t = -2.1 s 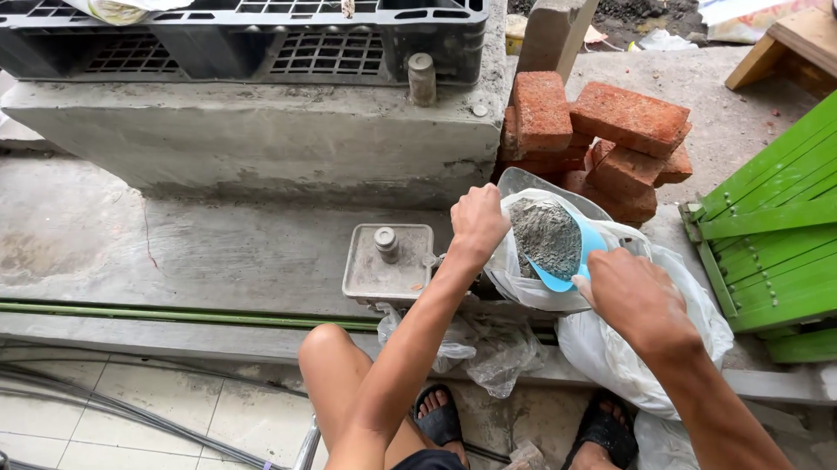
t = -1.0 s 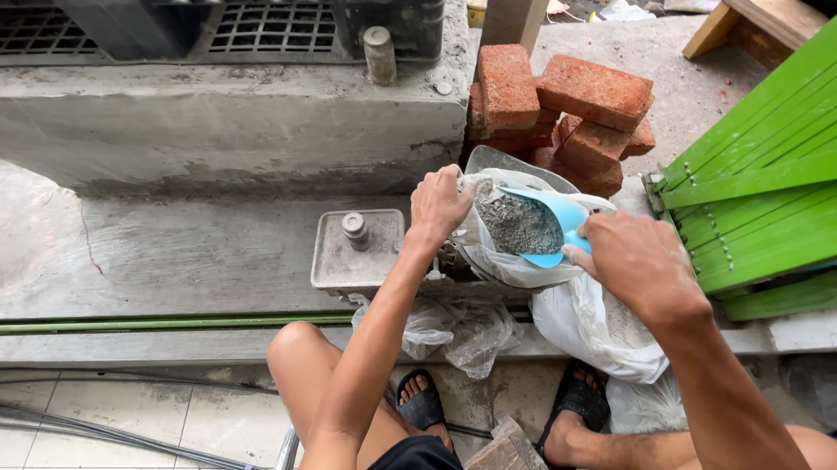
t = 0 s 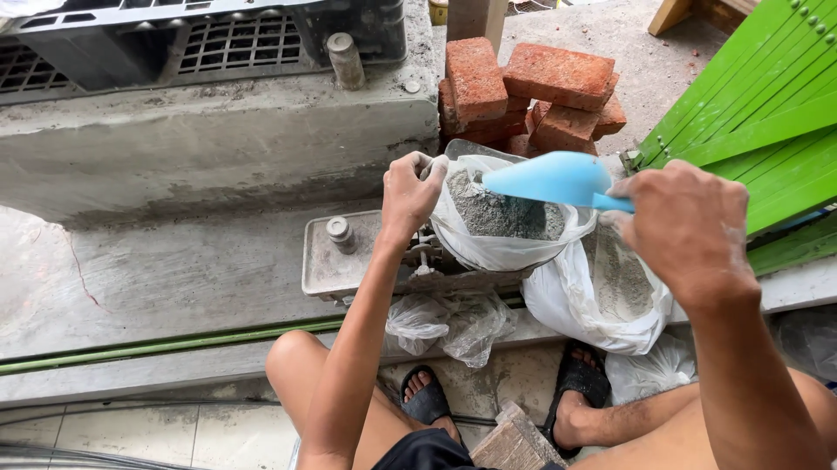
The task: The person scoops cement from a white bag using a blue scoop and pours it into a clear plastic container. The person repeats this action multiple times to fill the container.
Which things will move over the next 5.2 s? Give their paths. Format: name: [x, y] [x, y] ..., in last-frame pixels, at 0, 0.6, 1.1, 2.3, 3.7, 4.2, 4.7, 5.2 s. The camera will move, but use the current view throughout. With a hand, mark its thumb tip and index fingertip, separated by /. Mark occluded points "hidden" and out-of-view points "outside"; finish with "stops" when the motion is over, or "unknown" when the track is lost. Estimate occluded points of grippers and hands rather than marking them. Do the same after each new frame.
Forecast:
blue plastic scoop: [552, 180] [583, 152] [578, 138] [586, 70] [596, 187] [542, 204] [533, 209] [565, 198]
white plastic bag of cement: [504, 219] [516, 217] [516, 218] [508, 207] [499, 202] [495, 208] stops
left hand: [444, 159]/[434, 184] [445, 153]/[445, 164] [472, 204]/[431, 169] [476, 157]/[470, 159] [501, 258]/[484, 240] [464, 213]/[463, 222] [472, 210]/[470, 220] [483, 220]/[467, 205]
right hand: [607, 220]/[607, 190] [614, 207]/[637, 206] [561, 210]/[606, 201] [575, 151]/[601, 154] [629, 184]/[655, 180] [581, 187]/[582, 178] [568, 196]/[578, 207] [617, 203]/[621, 224]

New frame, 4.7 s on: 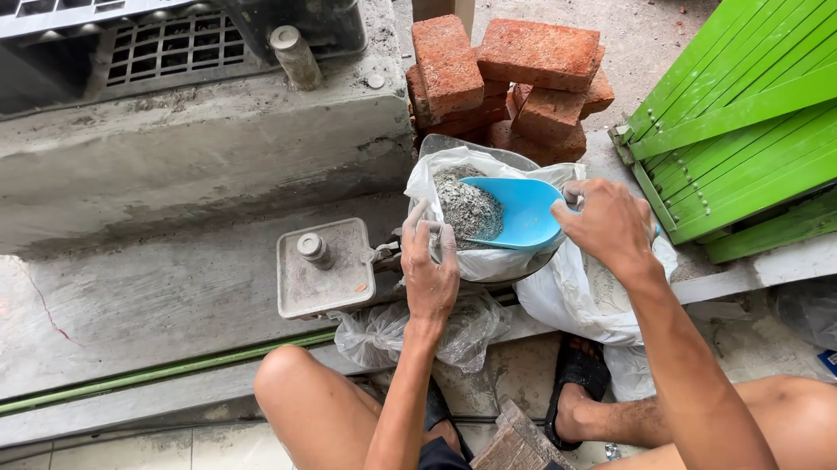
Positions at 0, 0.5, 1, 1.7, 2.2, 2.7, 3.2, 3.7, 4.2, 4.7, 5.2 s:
blue plastic scoop: [515, 213] [550, 199] [633, 210] [645, 290] [647, 301] [636, 295] [659, 275] [599, 201] [561, 210] [541, 212] [533, 210]
white plastic bag of cement: [595, 281] [595, 281] [595, 281] [604, 257] [602, 257] [596, 258] [587, 275] stops
left hand: [447, 225]/[446, 236] [461, 234]/[442, 219] [569, 257]/[567, 246] [585, 293]/[567, 274] [559, 284]/[564, 275] [573, 331]/[571, 321] [603, 326]/[601, 315] [467, 174]/[492, 151] [472, 159]/[471, 154] [460, 168]/[469, 171] [458, 165]/[442, 161]
right hand: [553, 198]/[565, 208] [608, 203]/[613, 226] [694, 233]/[703, 256] [682, 314]/[676, 333] [654, 325]/[677, 332] [641, 333]/[654, 322] [666, 324]/[683, 318] [638, 255]/[660, 248] [590, 248]/[607, 233] [566, 231]/[583, 224] [560, 219]/[577, 221]

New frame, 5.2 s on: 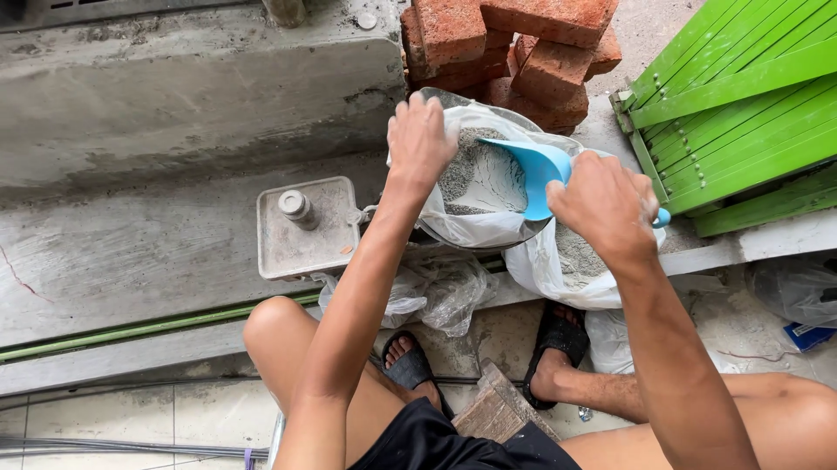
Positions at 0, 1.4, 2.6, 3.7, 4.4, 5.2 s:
blue plastic scoop: [535, 176] [498, 172] [522, 177] [528, 159] [500, 191] [521, 201]
left hand: [456, 124]/[439, 120] [434, 149]/[431, 162] [437, 144]/[443, 135] [404, 155]/[397, 155] [445, 239]/[453, 247] [434, 221]/[425, 248]
right hand: [563, 187]/[579, 190] [516, 183]/[531, 188] [545, 195]/[546, 208] [551, 207]/[564, 178] [541, 222]/[547, 198] [561, 212]/[581, 214]

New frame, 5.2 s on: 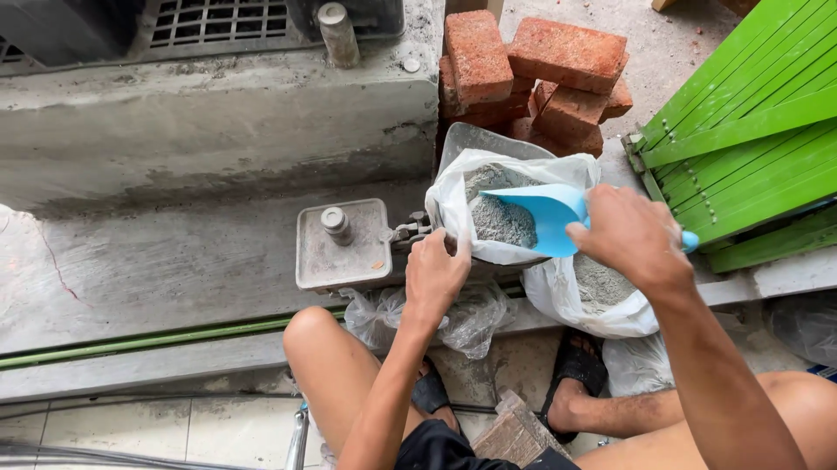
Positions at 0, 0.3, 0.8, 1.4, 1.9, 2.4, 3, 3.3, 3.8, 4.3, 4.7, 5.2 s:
blue plastic scoop: [543, 217] [546, 212] [536, 209] [578, 200] [685, 239] [635, 296] [646, 298] [713, 258] [565, 205] [542, 208] [538, 213] [521, 210]
white plastic bag of cement: [595, 283] [595, 283] [595, 283] [595, 283] [595, 283] [599, 256] [605, 257] [592, 270] stops
left hand: [463, 233]/[452, 259] [479, 216]/[472, 214] [457, 215]/[453, 221] [503, 207]/[500, 198] [630, 289]/[636, 286] [577, 326]/[578, 311] [602, 325]/[600, 309] [635, 319]/[637, 309] [474, 215]/[446, 199] [449, 215]/[438, 217] [453, 215]/[451, 217] [468, 208]/[455, 202]
right hand: [580, 226]/[598, 230] [583, 221]/[599, 238] [568, 221]/[585, 241] [626, 222]/[628, 244] [720, 285]/[718, 303] [633, 328]/[650, 333] [649, 341]/[660, 331] [696, 313]/[717, 326] [590, 253]/[621, 244] [570, 245]/[585, 231] [556, 251]/[579, 241] [527, 248]/[553, 255]

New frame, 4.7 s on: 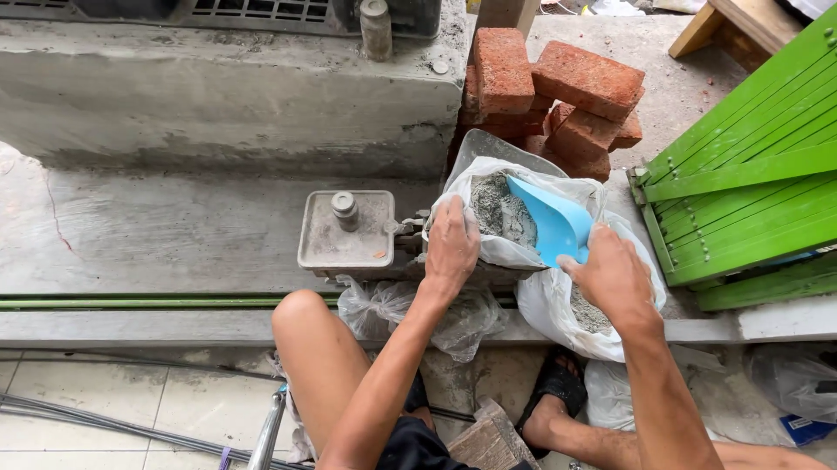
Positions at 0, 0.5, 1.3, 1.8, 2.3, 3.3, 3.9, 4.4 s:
blue plastic scoop: [552, 222] [536, 216] [539, 217] [561, 218] [598, 214] [643, 324] [634, 318] [621, 314]
white plastic bag of cement: [588, 298] [588, 298] [588, 298] [588, 298] [588, 298] [596, 283] [590, 284] [583, 290]
left hand: [468, 214]/[466, 216] [486, 208]/[472, 202] [483, 203]/[471, 205] [493, 205]/[477, 193] [545, 226]/[543, 228] [572, 355]/[574, 334] [561, 343]/[562, 344] [585, 348]/[588, 341]
right hand: [564, 261]/[587, 254] [537, 254]/[562, 264] [549, 249]/[577, 259] [561, 265]/[594, 269] [592, 269]/[624, 278] [621, 353]/[643, 374] [625, 358]/[633, 366] [618, 364]/[628, 361]

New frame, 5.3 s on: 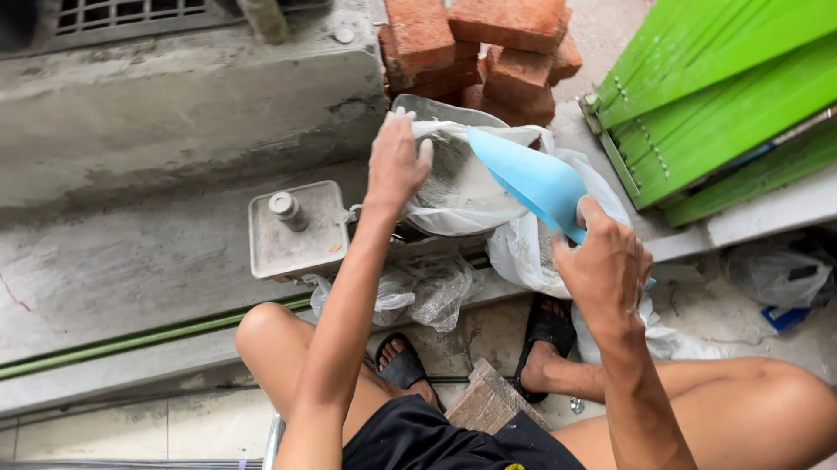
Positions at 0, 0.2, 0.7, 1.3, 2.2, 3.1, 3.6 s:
blue plastic scoop: [534, 180] [525, 171] [499, 171] [498, 166] [497, 173] [477, 175] [477, 172]
left hand: [427, 141]/[414, 117] [426, 134]/[414, 123] [415, 142]/[415, 149] [426, 138]/[426, 147] [408, 130]/[417, 125] [411, 139]/[421, 119] [421, 159]/[412, 156]
right hand: [560, 236]/[578, 229] [555, 226]/[567, 213] [527, 213]/[537, 201] [510, 208]/[528, 205] [513, 205]/[528, 220] [493, 198]/[500, 219] [501, 213]/[512, 210]

